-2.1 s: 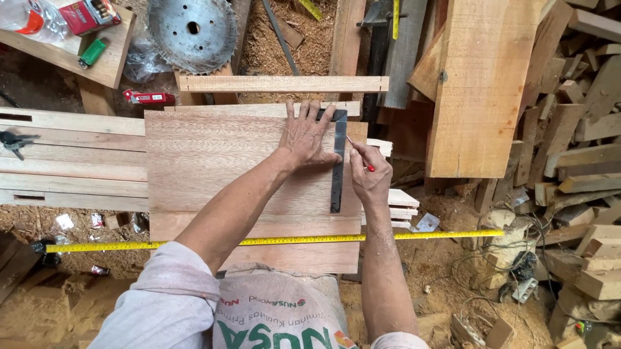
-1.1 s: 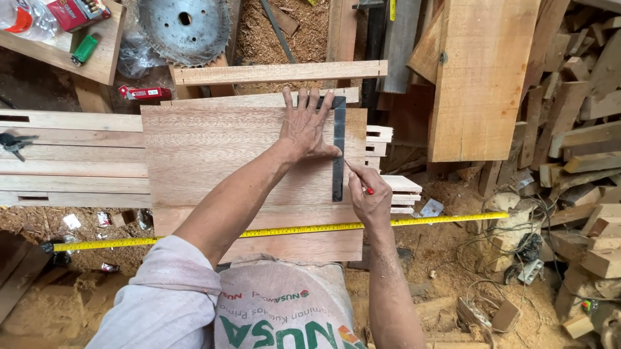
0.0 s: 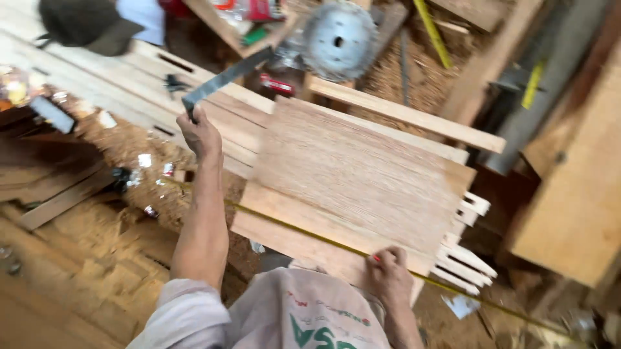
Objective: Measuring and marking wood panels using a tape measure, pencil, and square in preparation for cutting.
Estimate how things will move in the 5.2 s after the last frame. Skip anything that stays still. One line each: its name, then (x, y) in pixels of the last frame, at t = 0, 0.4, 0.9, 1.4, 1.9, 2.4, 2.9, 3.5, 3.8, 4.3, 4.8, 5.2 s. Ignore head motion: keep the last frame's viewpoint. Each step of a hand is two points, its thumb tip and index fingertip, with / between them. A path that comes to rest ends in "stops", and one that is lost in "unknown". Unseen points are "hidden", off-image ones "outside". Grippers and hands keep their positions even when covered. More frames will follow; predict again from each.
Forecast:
metal try square: (219, 81) (200, 98) (205, 93) stops
yellow measuring tape strip: (349, 250) (388, 228) (419, 224) (403, 197) (423, 166) (424, 164) (418, 163) (408, 160) (403, 156) (407, 156) (418, 159) (424, 161)
red pencil: (376, 259) (450, 244) (481, 249) (479, 223) (486, 187) (486, 181) (487, 179) (489, 180) (480, 175) stops
left hand: (198, 112)/(198, 117) (194, 132)/(185, 129) (220, 147)/(222, 149) (261, 129)/(262, 133) (267, 103)/(263, 108) (265, 107)/(264, 111) (260, 105)/(260, 109) (259, 105)/(258, 108) (265, 106)/(264, 107) (257, 102)/(255, 107) stops
right hand: (372, 259)/(376, 260) (437, 243)/(446, 244) (463, 244)/(470, 244) (467, 219)/(474, 221) (471, 185)/(479, 182) (475, 182)/(480, 177) (470, 183)/(480, 180) (470, 182)/(480, 180) (464, 179)/(473, 177) stops

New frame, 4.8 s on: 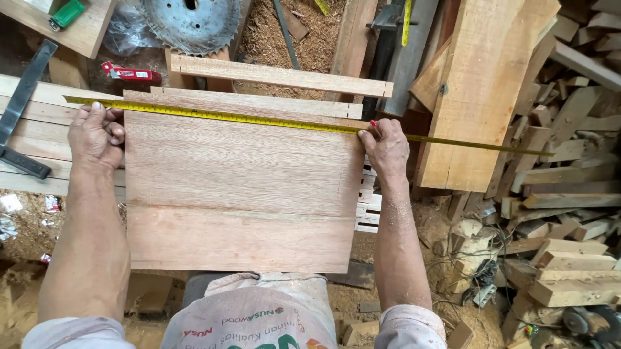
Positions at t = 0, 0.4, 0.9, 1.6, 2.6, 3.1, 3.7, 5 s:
metal try square: (19, 101) (19, 101) (19, 101) (19, 101) outside (27, 165) (322, 145) (336, 152)
yellow measuring tape strip: (315, 126) (322, 126) (323, 128) (323, 127) (211, 208) (201, 227) stops
red pencil: (375, 127) (375, 127) (374, 127) (373, 127) (264, 236) (258, 229) (340, 211) (340, 206)
left hand: (99, 102)/(101, 109) (101, 102)/(102, 110) (100, 103)/(101, 112) (98, 104)/(96, 108) outside outside (320, 111)/(329, 99) (344, 148)/(344, 110)
right hand: (363, 132)/(375, 134) (364, 132)/(376, 133) (363, 131)/(375, 132) (362, 133)/(373, 133) (265, 238)/(262, 235) (254, 236)/(255, 227) (329, 205)/(337, 201) (331, 200)/(337, 195)

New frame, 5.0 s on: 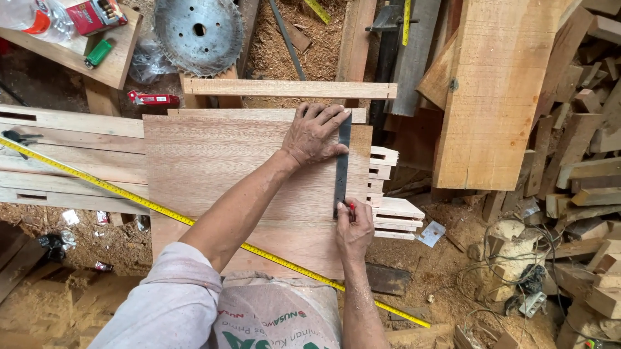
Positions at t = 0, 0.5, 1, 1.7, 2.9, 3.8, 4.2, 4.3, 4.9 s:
red pencil: (350, 210) (351, 209) (352, 209) (352, 207) (373, 151) (370, 149) (370, 180) (369, 188) (363, 211)
left hand: (350, 152)/(347, 115) (349, 151)/(348, 113) (350, 150)/(347, 112) (344, 169)/(346, 125) (338, 178)/(341, 136) stops
right hand: (341, 204)/(347, 199) (341, 204)/(346, 199) (342, 204)/(346, 199) (342, 205)/(346, 199) (366, 141)/(367, 135) (362, 140)/(360, 133) (361, 175)/(358, 172) (359, 180)/(356, 176) (356, 206)/(353, 203)

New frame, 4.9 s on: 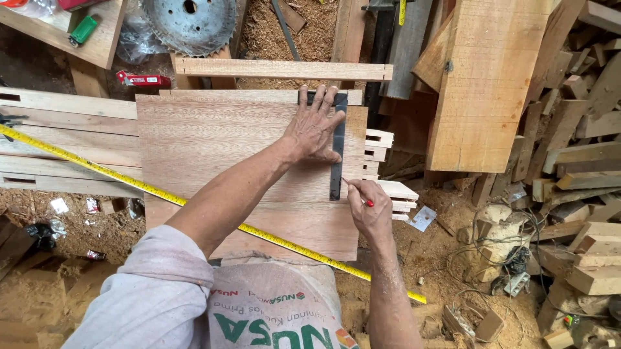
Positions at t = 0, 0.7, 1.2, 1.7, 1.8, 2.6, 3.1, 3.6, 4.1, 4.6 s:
metal try square: (339, 138) (337, 137) (295, 122) (235, 128) stops
yellow measuring tape strip: (215, 216) (215, 216) (215, 216) (215, 216) (215, 216) (274, 245) (275, 248) (269, 252) (265, 251) (273, 246)
red pencil: (359, 193) (374, 216) (300, 236) (296, 228) (294, 229) (383, 223) (334, 219) (338, 220) (343, 220) (351, 214)
wide wooden panel: (250, 179) (250, 179) (250, 179) (252, 165) (251, 166) (270, 155) stops
left hand: (336, 162)/(338, 119) (335, 155)/(336, 115) (272, 98)/(272, 80) (203, 139)/(191, 124) (206, 139)/(190, 123) (115, 214)/(125, 214) (147, 210)/(145, 219) (143, 214)/(143, 225) (149, 219)/(140, 234) (150, 220)/(148, 229)
right hand: (352, 188)/(349, 185) (356, 202)/(349, 206) (292, 240)/(298, 231) (283, 238)/(295, 228) (282, 238)/(294, 226) (375, 227)/(375, 223) (323, 224)/(332, 211) (328, 226)/(331, 223) (332, 226)/(335, 223) (339, 222)/(345, 218)

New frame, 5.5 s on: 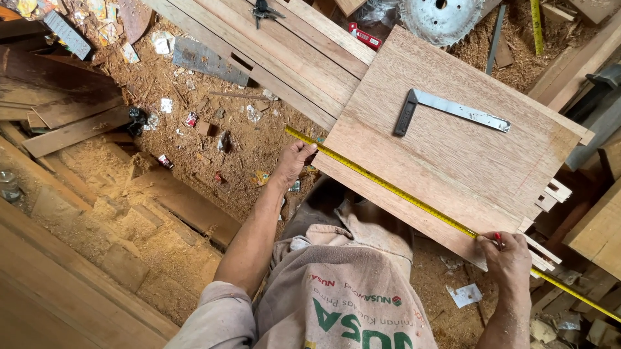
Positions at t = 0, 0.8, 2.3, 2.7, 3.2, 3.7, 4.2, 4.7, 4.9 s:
yellow measuring tape strip: (453, 223) (452, 223) (469, 229) (466, 228) (458, 224) stops
left hand: (316, 147)/(310, 155) (317, 148)/(315, 151) (342, 151)/(327, 139) (316, 142)/(306, 140) (319, 142)/(315, 150) stops

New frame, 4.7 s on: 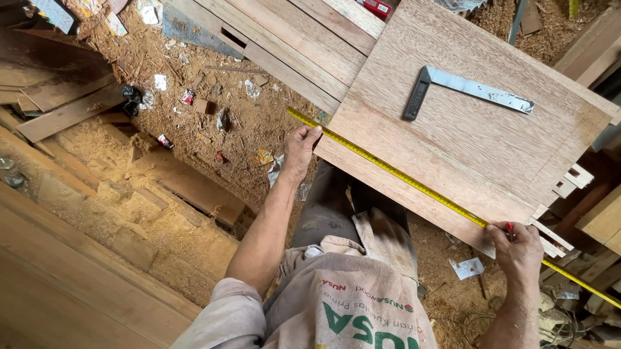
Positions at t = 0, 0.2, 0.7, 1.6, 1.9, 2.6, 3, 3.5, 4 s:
yellow measuring tape strip: (470, 215) (470, 216) (470, 216) (456, 204) (476, 217) (483, 221) (489, 223) stops
red pencil: (509, 229) (509, 229) (509, 228) (498, 219) (496, 216) (533, 262) (514, 275) (504, 267) (500, 266)
left hand: (320, 130)/(320, 136) (320, 130)/(320, 135) (320, 130)/(319, 137) (462, 207)/(464, 199) (478, 212)/(472, 207) stops
right hand: (491, 229)/(495, 227) (491, 228)/(495, 226) (491, 228)/(496, 226) (487, 222)/(489, 219) (489, 223)/(490, 217) (569, 294)/(529, 257) (510, 260)/(514, 262) (498, 248)/(505, 253) (495, 243)/(501, 243)

